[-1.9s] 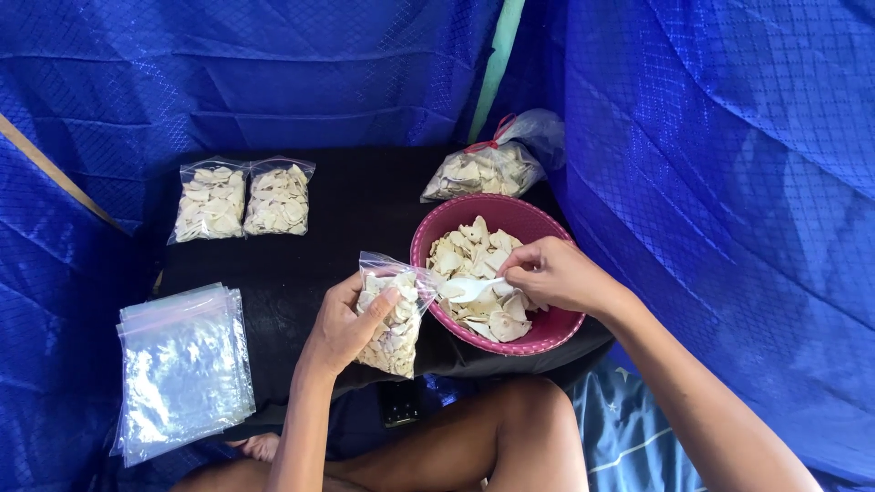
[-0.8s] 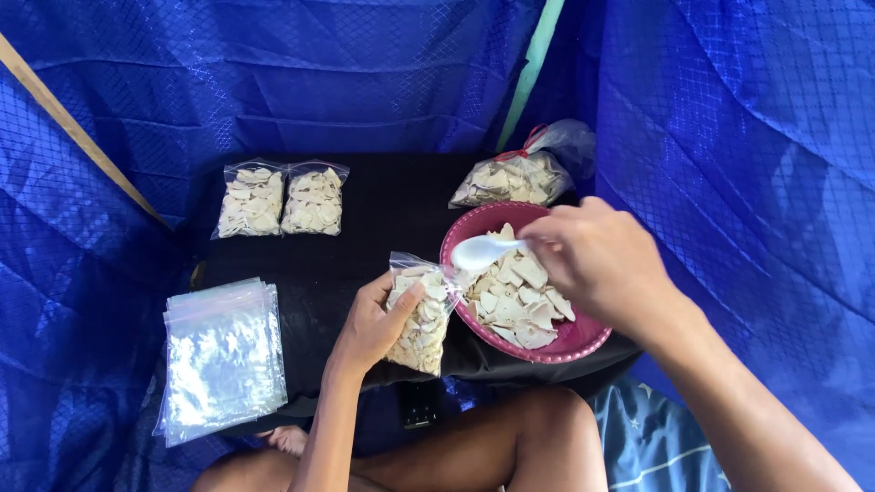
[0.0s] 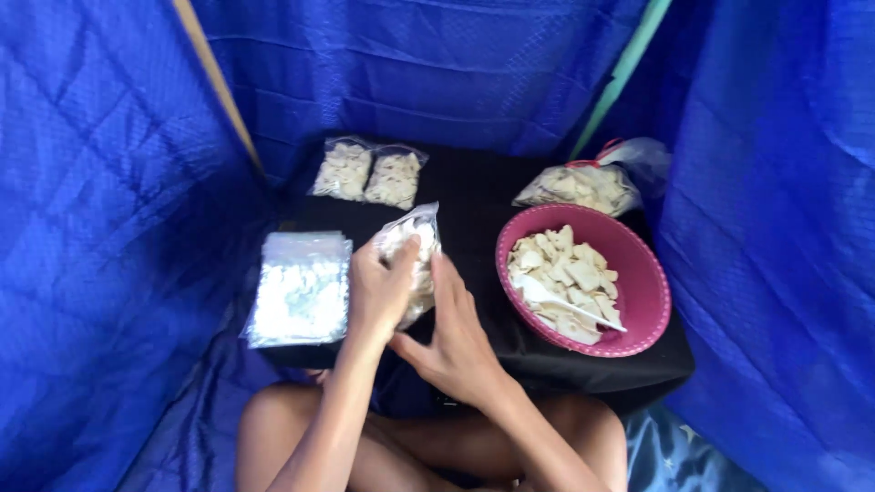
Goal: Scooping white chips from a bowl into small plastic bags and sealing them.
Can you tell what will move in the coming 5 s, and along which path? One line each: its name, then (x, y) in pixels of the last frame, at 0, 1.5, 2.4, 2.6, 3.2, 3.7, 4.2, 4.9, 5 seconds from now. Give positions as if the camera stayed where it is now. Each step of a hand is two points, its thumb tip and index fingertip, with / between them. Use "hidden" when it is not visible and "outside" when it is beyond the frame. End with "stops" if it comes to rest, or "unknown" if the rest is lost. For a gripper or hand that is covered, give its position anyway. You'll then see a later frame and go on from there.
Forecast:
small clear zip bag of white chips: (414, 267) (373, 332) (402, 355) (416, 352) (439, 313) (479, 274) stops
white plastic spoon: (563, 303) (563, 303) (563, 303) (563, 303) (563, 303) (567, 294) (580, 283) (573, 272) (570, 272)
left hand: (413, 244)/(413, 250) (383, 321)/(392, 308) (423, 356)/(427, 335) (431, 349)/(433, 333) (445, 282)/(446, 294) (477, 243)/(473, 266) (478, 249)/(475, 266) (481, 255)/(477, 269) (489, 259)/(481, 270)
right hand: (395, 342)/(436, 257) (434, 287)/(412, 294) (424, 305)/(420, 308) (427, 306)/(423, 316) (581, 265)/(584, 272) (598, 302)/(592, 309) (608, 293)/(602, 306) (600, 285)/(590, 288) (595, 285)/(584, 287)

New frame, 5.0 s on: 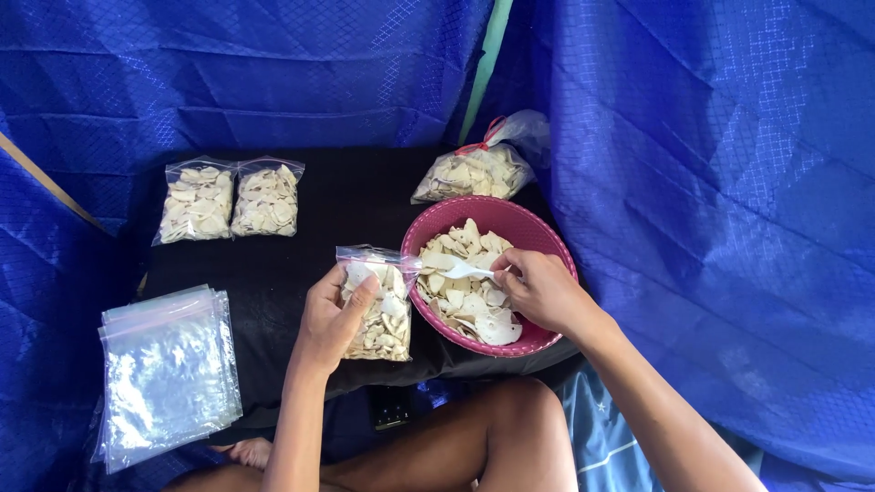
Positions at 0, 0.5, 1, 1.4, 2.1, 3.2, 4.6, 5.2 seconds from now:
small clear zip bag of white chips: (377, 306) (374, 308) (373, 309) (378, 313) (377, 310) (369, 311) (316, 342) (267, 315)
white plastic spoon: (474, 271) (476, 259) (470, 261) (471, 254) (412, 250) (476, 286) (445, 302) (445, 302)
left hand: (381, 283)/(377, 295) (391, 291)/(380, 292) (389, 291)/(378, 282) (398, 308)/(381, 264) (390, 298)/(379, 263) (374, 283)/(372, 302) (251, 301)/(257, 300) (263, 303)/(267, 285)
right hand: (501, 279)/(493, 281) (516, 272)/(505, 268) (495, 270)/(488, 267) (495, 265)/(486, 259) (454, 261)/(443, 252) (499, 278)/(495, 261) (316, 350)/(306, 340) (315, 346)/(315, 293)

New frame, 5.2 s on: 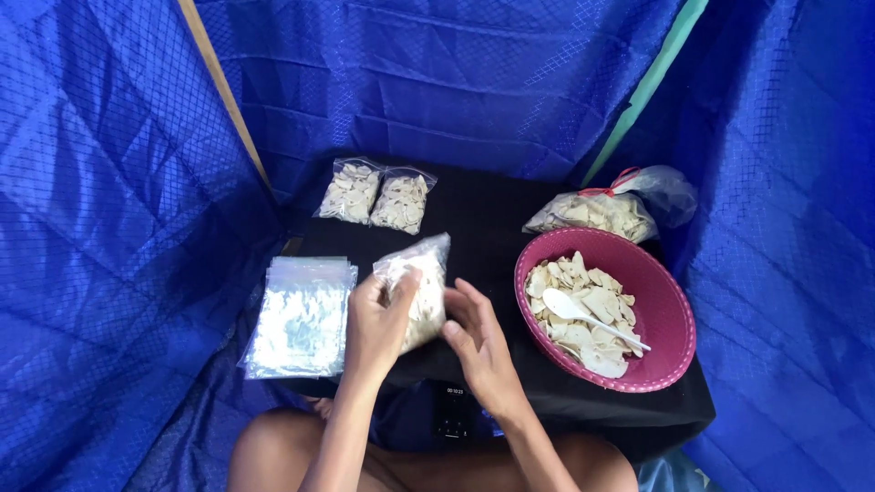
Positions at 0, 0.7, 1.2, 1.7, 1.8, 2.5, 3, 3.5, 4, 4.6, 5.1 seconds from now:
small clear zip bag of white chips: (414, 292) (431, 356) (426, 375) (449, 380) (452, 384) (452, 375) (449, 367) (449, 349) (436, 275) (453, 308) (451, 310)
left hand: (417, 281)/(418, 268) (441, 357)/(431, 348) (431, 378)/(437, 341) (449, 380)/(450, 328) (457, 384)/(455, 333) (452, 366)/(460, 339) (449, 358)/(458, 334) (443, 335)/(445, 305) (436, 273)/(433, 257) (449, 274)/(448, 261) (449, 303)/(430, 255)
right hand: (443, 330)/(449, 286) (451, 366)/(437, 335) (485, 358)/(470, 350) (486, 329)/(481, 339) (479, 335)/(475, 345) (497, 349)/(500, 361) (486, 339)/(473, 335) (488, 325)/(486, 329) (472, 289)/(491, 245) (446, 323)/(453, 292) (452, 317)/(453, 287)

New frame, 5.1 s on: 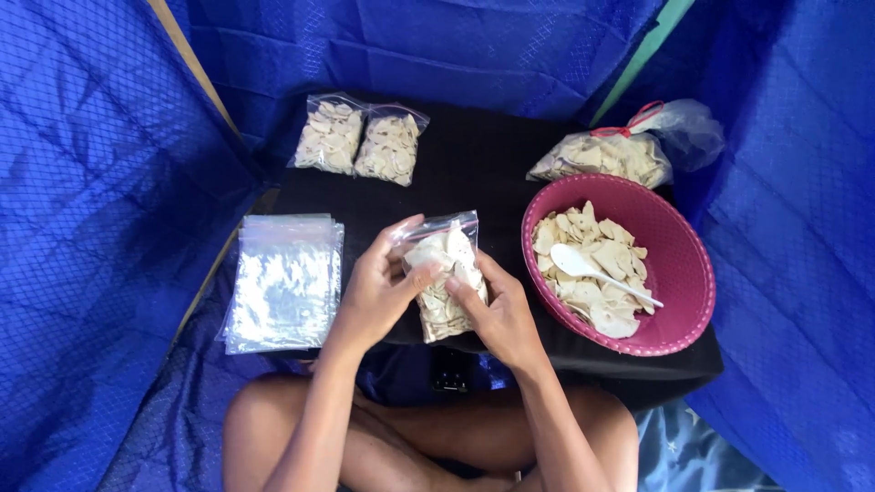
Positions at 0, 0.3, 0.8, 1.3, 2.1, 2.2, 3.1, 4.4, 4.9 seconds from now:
small clear zip bag of white chips: (444, 277) (445, 281) (447, 284) (447, 294) (459, 283) (463, 277) (442, 319) (496, 291) (502, 292)
white plastic spoon: (600, 275) (600, 275) (600, 275) (600, 275) (600, 275) (600, 275) hidden (651, 250) (609, 268)
left hand: (441, 271)/(420, 217) (390, 231)/(415, 237) (416, 254)/(404, 268) (406, 263)/(401, 272) (419, 226)/(414, 206) (432, 246)/(422, 218) (465, 316)/(468, 285) (502, 262)/(510, 262) (512, 262)/(521, 247)
right hand: (446, 286)/(447, 252) (450, 292)/(453, 262) (449, 296)/(451, 263) (449, 298)/(448, 268) (475, 289)/(473, 269) (478, 285)/(474, 264) (511, 285)/(479, 283) (691, 273)/(685, 266) (631, 283)/(615, 286)

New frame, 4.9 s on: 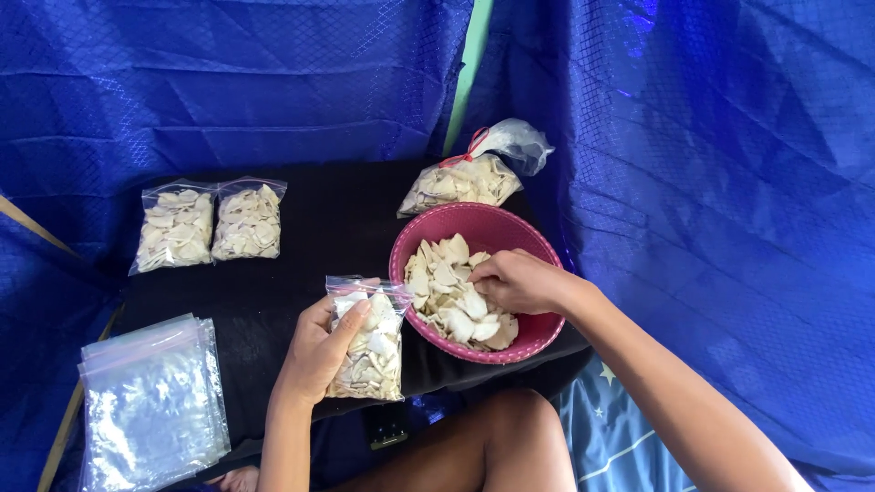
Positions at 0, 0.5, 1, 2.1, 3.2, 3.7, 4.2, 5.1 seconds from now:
small clear zip bag of white chips: (366, 340) (367, 340) (366, 339) (375, 342) (370, 343) (369, 338) (356, 332) (307, 352)
white plastic spoon: (468, 280) (465, 280) (486, 268) (420, 273) (437, 262) (477, 275) (492, 286) (486, 307)
left hand: (365, 309)/(377, 288) (364, 309)/(376, 289) (365, 312)/(374, 286) (394, 333)/(383, 296) (386, 322)/(379, 283) (377, 315)/(379, 298) (337, 293)/(357, 306) (279, 306)/(280, 290)
right hand: (488, 290)/(478, 295) (491, 281)/(478, 292) (513, 270)/(503, 273) (449, 273)/(441, 282) (465, 259)/(465, 265) (486, 286)/(486, 280) (439, 338)/(453, 320) (305, 368)/(309, 353)

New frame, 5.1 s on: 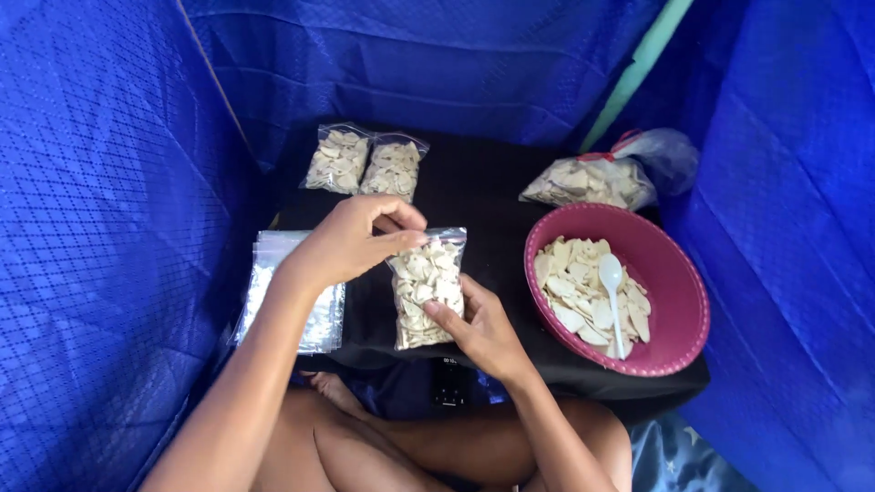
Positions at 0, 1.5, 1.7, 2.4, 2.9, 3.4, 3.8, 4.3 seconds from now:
small clear zip bag of white chips: (427, 290) (402, 250) (431, 262) (416, 304) (406, 312) (411, 299) (426, 270) (424, 282)
left hand: (421, 241)/(421, 229) (427, 268)/(403, 243) (451, 278)/(429, 250) (435, 307)/(422, 286) (417, 321)/(421, 287) (413, 289)/(415, 290) (413, 260)/(423, 255) (408, 196)/(417, 194)
right hand: (421, 303)/(424, 294) (428, 303)/(447, 254) (433, 306)/(451, 248) (458, 281)/(462, 245) (445, 281)/(442, 266) (455, 282)/(462, 249) (423, 296)/(438, 257) (431, 301)/(437, 263)

